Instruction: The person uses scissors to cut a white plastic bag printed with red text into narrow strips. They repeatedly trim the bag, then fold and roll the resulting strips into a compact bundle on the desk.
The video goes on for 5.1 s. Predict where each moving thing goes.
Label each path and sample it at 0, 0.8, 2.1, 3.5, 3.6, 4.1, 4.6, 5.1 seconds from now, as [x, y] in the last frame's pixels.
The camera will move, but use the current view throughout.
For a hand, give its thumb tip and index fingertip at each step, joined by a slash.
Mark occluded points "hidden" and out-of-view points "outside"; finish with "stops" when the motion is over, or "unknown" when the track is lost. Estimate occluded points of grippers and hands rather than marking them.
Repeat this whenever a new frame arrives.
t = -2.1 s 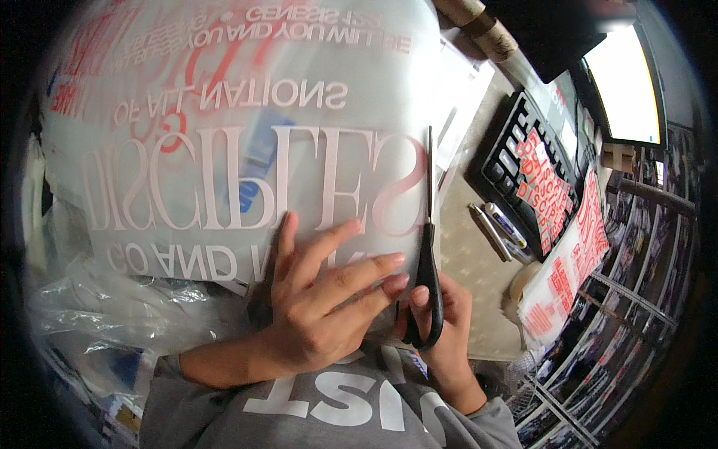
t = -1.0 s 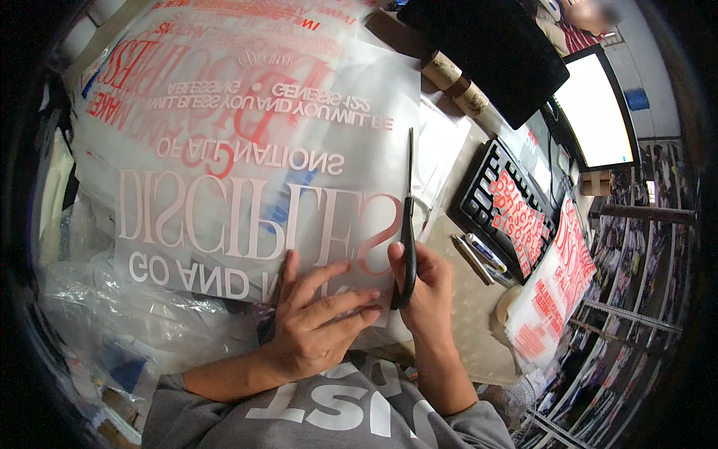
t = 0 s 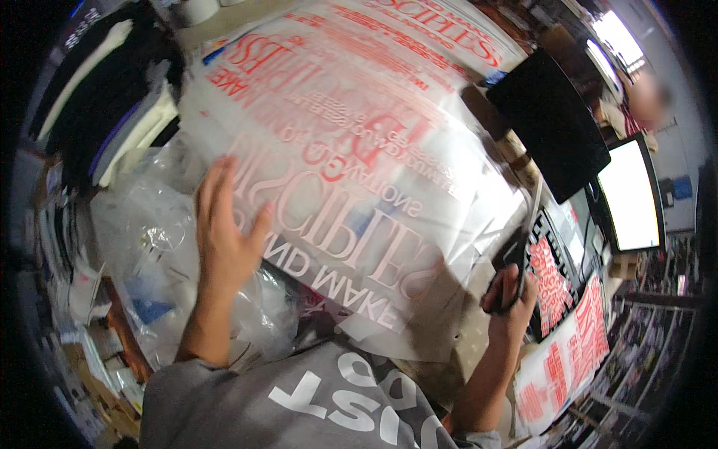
black-handled scissors: [525, 247] [529, 276] [439, 350] [442, 356] [444, 354] [455, 359] [452, 331] [456, 319]
translucent plastic sheet with red text: [342, 213] [298, 141] [377, 199] stops
left hand: [271, 212]/[244, 168] [194, 88]/[176, 70] [409, 313]/[436, 304] [411, 317]/[439, 307] [411, 316]/[439, 307] [417, 314]/[439, 306] [414, 316]/[441, 308] [407, 325]/[440, 315]
right hand: [511, 265]/[497, 287] [507, 301]/[496, 308] [433, 380]/[407, 383] [445, 389]/[414, 394] [446, 388]/[415, 393] [465, 391]/[426, 401] [445, 358]/[425, 371] [438, 341]/[424, 359]

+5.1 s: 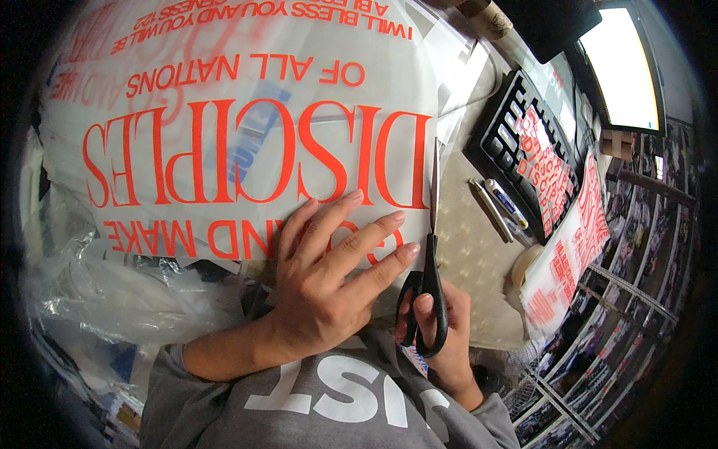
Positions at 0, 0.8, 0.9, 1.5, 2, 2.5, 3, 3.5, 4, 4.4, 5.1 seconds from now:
black-handled scissors: [431, 249] [429, 221] [437, 215] [545, 244] hidden outside [626, 349] [563, 331] [542, 349] [564, 328] [516, 322]
translucent plastic sheet with red text: [252, 107] [251, 106] [251, 102] [251, 94] [174, 73] [358, 130] [674, 242] [558, 223] [565, 256] [565, 248] [565, 248]
left hand: [364, 274]/[406, 250] [374, 275]/[397, 261] [375, 274]/[399, 261] [366, 269]/[395, 255] [366, 310]/[411, 363] [382, 337]/[396, 341] [351, 228]/[359, 170] [358, 205]/[368, 147] [359, 223]/[370, 167] [363, 231]/[379, 175] [506, 165]/[536, 134]
right hand: [412, 293]/[401, 310] [412, 263]/[404, 277] [415, 252]/[406, 273] [458, 219]/[441, 242] [622, 183]/[525, 134] [480, 20]/[486, 26] [623, 314]/[624, 307] [553, 296]/[548, 295] [520, 311]/[517, 302] [537, 289]/[533, 287] [463, 318]/[487, 297]

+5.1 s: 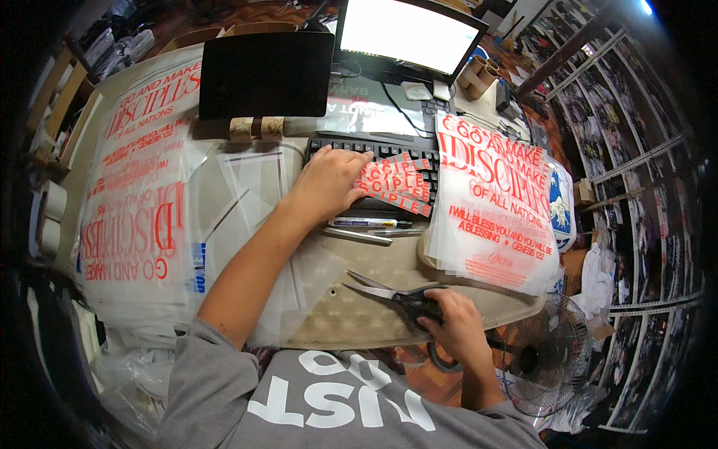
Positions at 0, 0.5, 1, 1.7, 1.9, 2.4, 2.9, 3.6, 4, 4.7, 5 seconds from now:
black-handled scissors: [402, 297] [388, 305] stops
bundle of narrow red-lettered strips: [387, 182] [380, 181] [373, 189] [374, 197] [377, 200] [350, 229] [328, 256] [320, 255] [324, 252] [321, 251] [336, 247]
left hand: [363, 194]/[368, 155] [354, 189]/[370, 161] [340, 201]/[358, 179] [349, 204]/[346, 187] [349, 204]/[348, 188] [318, 233]/[319, 226] [297, 261]/[300, 249] [298, 261]/[305, 247] [295, 259]/[308, 241] [293, 258]/[299, 231] [287, 258]/[293, 245]
right hand: [424, 321]/[431, 293] [392, 191]/[388, 162] [386, 215]/[388, 182] [387, 210]/[382, 178] [386, 220]/[386, 184] [359, 241]/[364, 225] [347, 266]/[342, 247] [351, 262]/[333, 242] [354, 259]/[334, 232] [365, 255]/[345, 231] [383, 261]/[385, 230]

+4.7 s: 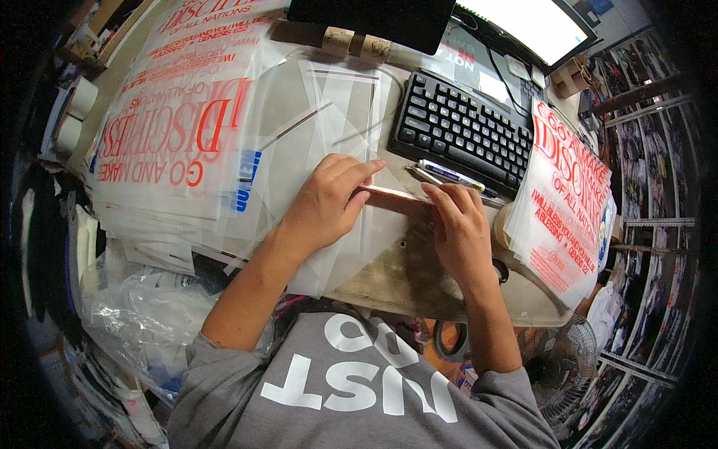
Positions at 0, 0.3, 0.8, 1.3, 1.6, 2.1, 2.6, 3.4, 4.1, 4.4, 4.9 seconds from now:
bundle of narrow red-lettered strips: [396, 195] [412, 195] [411, 196] [406, 196] [401, 196] [394, 192] [405, 200] [402, 200] [403, 200] [400, 199] [396, 196]
left hand: [363, 194]/[382, 165] [355, 193]/[368, 180] [366, 192]/[378, 182] [354, 193]/[382, 169] [349, 198]/[387, 169] [348, 199]/[387, 157] [357, 194]/[390, 169] [361, 197]/[388, 179] [359, 197]/[384, 174] [364, 199]/[378, 177] [361, 194]/[375, 172]
right hand: [439, 213]/[429, 181] [453, 225]/[467, 193] [445, 211]/[454, 191] [443, 210]/[445, 191] [442, 212]/[442, 194] [440, 219]/[434, 196] [442, 220]/[437, 196] [437, 220]/[436, 195] [443, 219]/[441, 203] [434, 217]/[435, 199] [429, 213]/[430, 198]

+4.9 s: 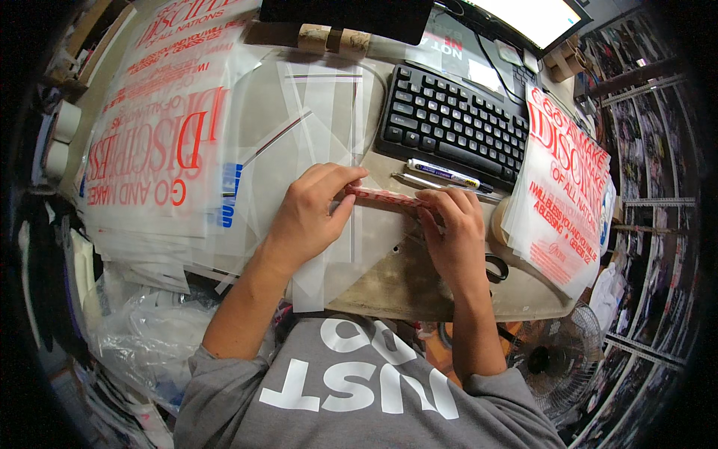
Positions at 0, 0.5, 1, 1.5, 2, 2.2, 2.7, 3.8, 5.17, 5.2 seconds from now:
bundle of narrow red-lettered strips: [386, 198] [384, 199] [384, 187] [370, 143] [376, 153] [374, 155] [375, 155] [438, 210] stops
left hand: [350, 198]/[362, 175] [346, 203]/[354, 191] [351, 177]/[349, 176] [373, 150]/[369, 114] [385, 148]/[356, 96] [388, 148]/[352, 88] [370, 143]/[349, 98] [389, 196]/[399, 189] stops
right hand: [422, 212]/[422, 197] [418, 214]/[416, 198] [414, 216]/[414, 185] [386, 195]/[373, 174] [388, 198]/[374, 186] [392, 201]/[374, 191] [400, 196]/[401, 171] [464, 232]/[476, 206] [466, 224]/[473, 210] [465, 224]/[472, 210]

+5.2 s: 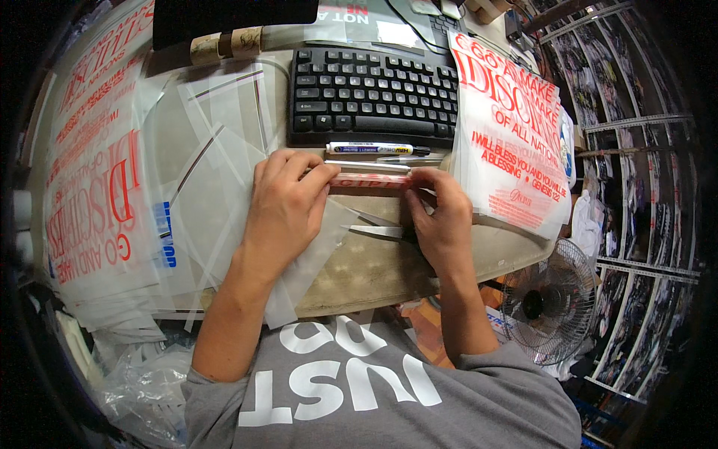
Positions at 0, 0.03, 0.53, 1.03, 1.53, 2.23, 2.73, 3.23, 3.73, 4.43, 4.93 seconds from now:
bundle of narrow red-lettered strips: [371, 181] [371, 181] [372, 183] [369, 184] [359, 180] stops
left hand: [322, 187]/[333, 170] [322, 188]/[333, 172] [324, 185]/[333, 175] [329, 186]/[342, 168] [309, 185]/[323, 154] [314, 181]/[319, 133] [310, 180]/[317, 145] [299, 179]/[315, 149] [298, 179]/[313, 150] [300, 181]/[310, 151] [304, 182]/[315, 159]
right hand: [412, 189]/[416, 173] [411, 189]/[415, 173] [410, 188]/[412, 172] [403, 186]/[404, 177] [411, 187]/[410, 179] [412, 187]/[412, 178] [406, 188]/[408, 179] [410, 196]/[412, 177] [408, 194]/[414, 165] [400, 190]/[406, 172] [402, 194]/[403, 184]

